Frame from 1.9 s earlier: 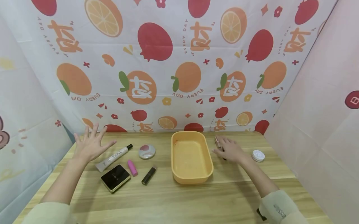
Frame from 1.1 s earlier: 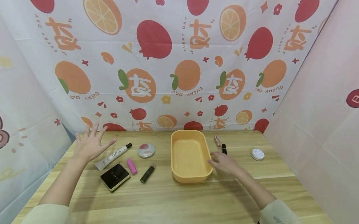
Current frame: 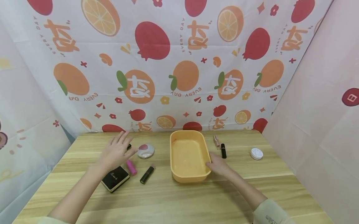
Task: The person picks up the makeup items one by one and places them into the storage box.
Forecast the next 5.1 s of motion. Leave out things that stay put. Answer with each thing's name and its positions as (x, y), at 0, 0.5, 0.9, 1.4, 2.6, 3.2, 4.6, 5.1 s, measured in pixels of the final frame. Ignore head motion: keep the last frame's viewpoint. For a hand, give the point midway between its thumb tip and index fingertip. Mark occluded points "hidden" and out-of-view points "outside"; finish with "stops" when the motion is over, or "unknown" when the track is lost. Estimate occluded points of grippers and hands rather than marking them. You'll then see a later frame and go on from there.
black cosmetic tube with clear tip: (148, 174) (148, 174) (148, 174) (148, 174) (149, 173) (150, 171) (147, 151) (151, 149)
left hand: (124, 144) (132, 151) (136, 158) (140, 167) (140, 171) (140, 173) (137, 151) (143, 148)

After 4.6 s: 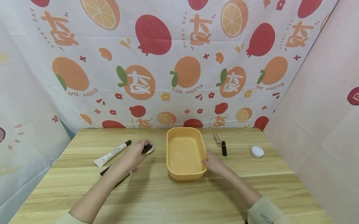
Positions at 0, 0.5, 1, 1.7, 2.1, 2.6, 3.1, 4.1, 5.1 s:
black cosmetic tube with clear tip: (147, 148) (151, 146) (160, 149) (171, 152) (173, 154) (177, 155) (178, 157) (182, 159) (180, 174)
left hand: (137, 148) (143, 145) (150, 149) (161, 152) (163, 155) (166, 156) (168, 158) (172, 160) (173, 163)

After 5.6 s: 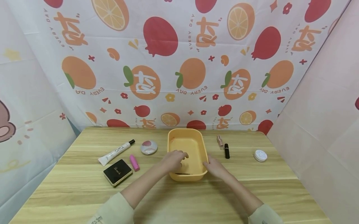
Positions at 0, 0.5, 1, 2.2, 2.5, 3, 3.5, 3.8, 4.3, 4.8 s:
left hand: (174, 162) (172, 160) (170, 158) (155, 153) (151, 153) (146, 153) (140, 155) (135, 155) (130, 156) (135, 148)

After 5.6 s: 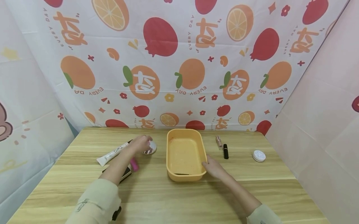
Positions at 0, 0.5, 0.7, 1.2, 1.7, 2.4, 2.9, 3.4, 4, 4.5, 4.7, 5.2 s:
round silver and pink compact: (149, 147) (149, 147) (149, 148) (150, 147) (151, 147) (151, 147) (150, 147) (151, 145) (150, 143) (152, 140) (153, 140) (156, 141)
left hand: (141, 145) (142, 146) (142, 146) (143, 147) (145, 148) (145, 149) (145, 149) (145, 147) (144, 146) (145, 143) (147, 143) (149, 143)

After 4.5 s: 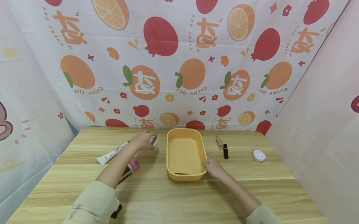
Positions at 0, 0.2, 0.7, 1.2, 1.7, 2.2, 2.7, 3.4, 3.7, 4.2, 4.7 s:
round silver and pink compact: (152, 141) (154, 141) (157, 141) (159, 140) (163, 140) (167, 141) (170, 143) (176, 147) (178, 148) (181, 150) (183, 153)
left hand: (146, 143) (147, 143) (149, 143) (152, 142) (156, 142) (161, 144) (164, 146) (169, 150) (172, 151) (174, 154) (177, 157)

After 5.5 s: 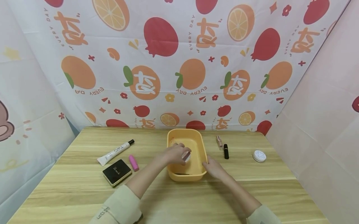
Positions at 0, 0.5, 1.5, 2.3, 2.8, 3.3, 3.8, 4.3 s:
round silver and pink compact: (185, 156) (185, 159) (180, 163) stops
left hand: (178, 159) (178, 161) (178, 157) (176, 157) (170, 153) (166, 149) (161, 146) (155, 144)

